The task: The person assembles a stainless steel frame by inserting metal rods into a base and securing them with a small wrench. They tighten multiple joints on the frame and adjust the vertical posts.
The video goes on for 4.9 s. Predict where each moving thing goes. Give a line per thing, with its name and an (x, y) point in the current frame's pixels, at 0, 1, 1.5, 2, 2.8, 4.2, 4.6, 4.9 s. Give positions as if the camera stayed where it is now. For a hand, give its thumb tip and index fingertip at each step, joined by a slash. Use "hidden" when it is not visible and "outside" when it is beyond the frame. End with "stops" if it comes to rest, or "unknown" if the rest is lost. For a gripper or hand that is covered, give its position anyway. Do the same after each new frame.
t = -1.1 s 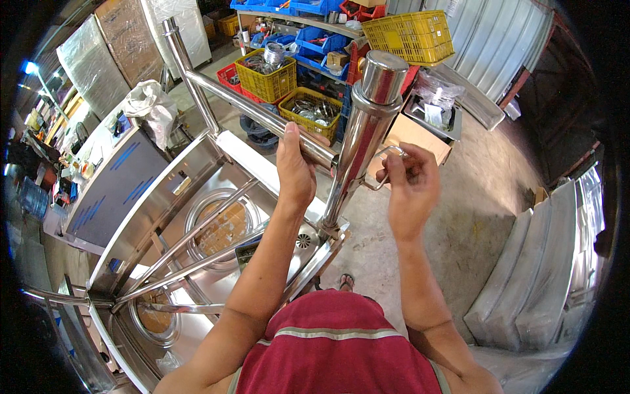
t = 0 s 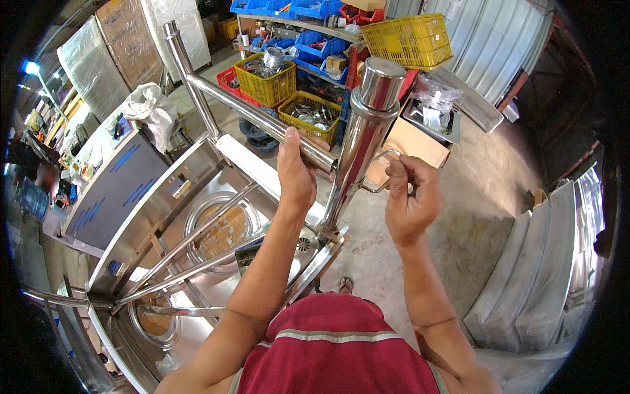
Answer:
L-shaped metal hex wrench: (381, 186) (381, 205) (368, 196) (363, 191) (358, 231) (368, 213) (381, 185) (382, 191)
left hand: (286, 129)/(306, 135) (363, 214)/(362, 217) (325, 193)/(329, 205) (318, 180)/(320, 186) (361, 239)/(352, 230) (282, 126)/(301, 128) stops
right hand: (390, 168)/(402, 166) (388, 207)/(399, 192) (366, 205)/(369, 195) (364, 199)/(367, 188) (374, 198)/(376, 189) (338, 243)/(348, 231) (395, 161)/(401, 153) (389, 177)/(390, 173)

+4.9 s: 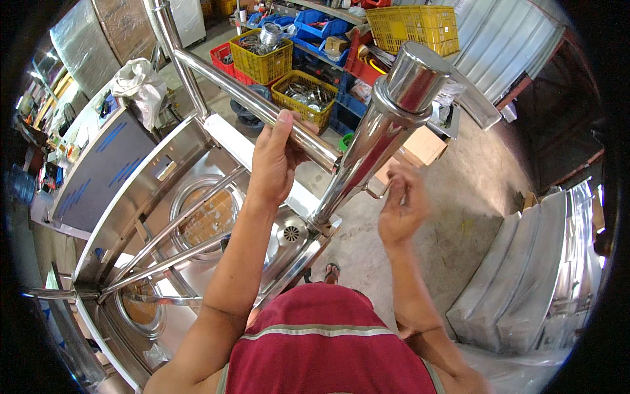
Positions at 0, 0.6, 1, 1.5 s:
L-shaped metal hex wrench: (384, 191) (379, 205) (395, 187) (370, 214)
left hand: (279, 114)/(297, 115) (292, 111)/(305, 118) (294, 110)/(306, 117) (285, 114)/(301, 116)
right hand: (393, 176)/(393, 172) (363, 228)/(375, 217) (412, 162)/(413, 154) (336, 243)/(351, 227)

